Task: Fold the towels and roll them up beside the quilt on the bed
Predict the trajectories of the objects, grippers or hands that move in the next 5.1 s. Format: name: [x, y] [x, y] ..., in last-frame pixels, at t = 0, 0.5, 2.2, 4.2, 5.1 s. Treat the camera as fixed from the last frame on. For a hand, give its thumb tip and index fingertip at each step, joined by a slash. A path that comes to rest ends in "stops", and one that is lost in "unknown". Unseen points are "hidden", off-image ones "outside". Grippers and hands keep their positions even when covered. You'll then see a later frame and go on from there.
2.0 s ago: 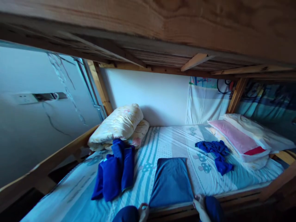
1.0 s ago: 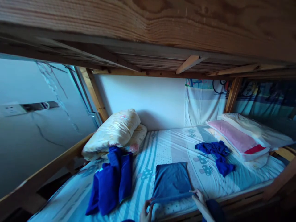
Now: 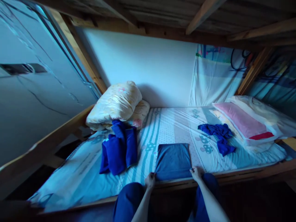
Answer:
left hand: [154, 172]/[155, 175] [155, 172]/[155, 175] [154, 188]/[159, 180] [154, 176]/[153, 177] [161, 181]/[163, 170]

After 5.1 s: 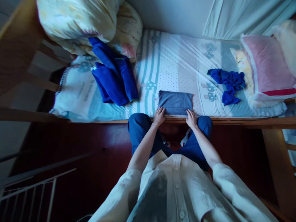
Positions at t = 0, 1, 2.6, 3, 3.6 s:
left hand: [164, 115]/[165, 108] [161, 114]/[166, 111] [158, 108]/[157, 108] [158, 108]/[157, 108] [161, 107]/[161, 103]
right hand: [187, 117]/[186, 110] [191, 116]/[187, 112] [189, 108]/[191, 110] unknown

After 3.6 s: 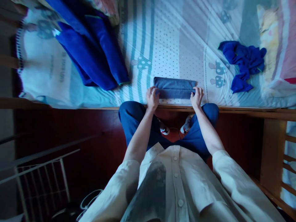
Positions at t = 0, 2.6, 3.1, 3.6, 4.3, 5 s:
grey-blue towel: [175, 88] [173, 92] [172, 92] [171, 92] [176, 88] [123, 68]
left hand: [159, 94]/[158, 88] [155, 88]/[153, 89] [154, 88]/[153, 89] [155, 96]/[149, 95] [160, 88]/[160, 84] [126, 87]/[115, 71]

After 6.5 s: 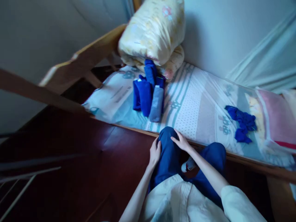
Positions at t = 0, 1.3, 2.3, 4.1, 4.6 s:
royal blue towel: [242, 126] [242, 126] [229, 136] [162, 147] [136, 135]
left hand: [159, 140]/[159, 136] [180, 145]/[170, 133] unknown
right hand: [171, 138]/[172, 130] [234, 142]/[235, 141] [224, 140]/[221, 139] [204, 179]/[202, 179] [211, 177]/[208, 175]

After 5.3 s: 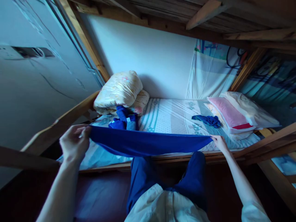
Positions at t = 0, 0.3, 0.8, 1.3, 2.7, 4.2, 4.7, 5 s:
royal blue towel: [148, 143] [163, 141] [166, 148] [168, 127] [171, 137] [167, 137] stops
left hand: [93, 117]/[87, 128] [110, 131]/[107, 135] unknown
right hand: [210, 137]/[207, 136] [215, 135]/[214, 136] [216, 137]/[218, 137] [210, 118]/[207, 118] [203, 144]/[201, 145] [161, 139]/[160, 135] [180, 138]/[181, 133] [189, 138]/[191, 133]

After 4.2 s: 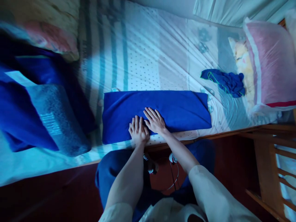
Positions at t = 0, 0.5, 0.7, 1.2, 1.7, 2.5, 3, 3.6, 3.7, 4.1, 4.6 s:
royal blue towel: [158, 113] [158, 113] [158, 113] [154, 112] [155, 112] [165, 110] stops
left hand: [145, 126]/[141, 117] [145, 126]/[141, 116] [145, 126]/[141, 116] [145, 126]/[142, 116] [146, 126]/[141, 116] [146, 126]/[141, 116] [146, 126]/[142, 116] [145, 126]/[141, 116] [144, 126]/[141, 116] [159, 121]/[157, 111] [121, 123]/[124, 113]
right hand: [145, 120]/[142, 111] [179, 115]/[181, 106] [194, 114]/[197, 106] [210, 99]/[209, 97] [208, 88]/[208, 91] [207, 111]/[208, 105] [154, 122]/[157, 112] stops

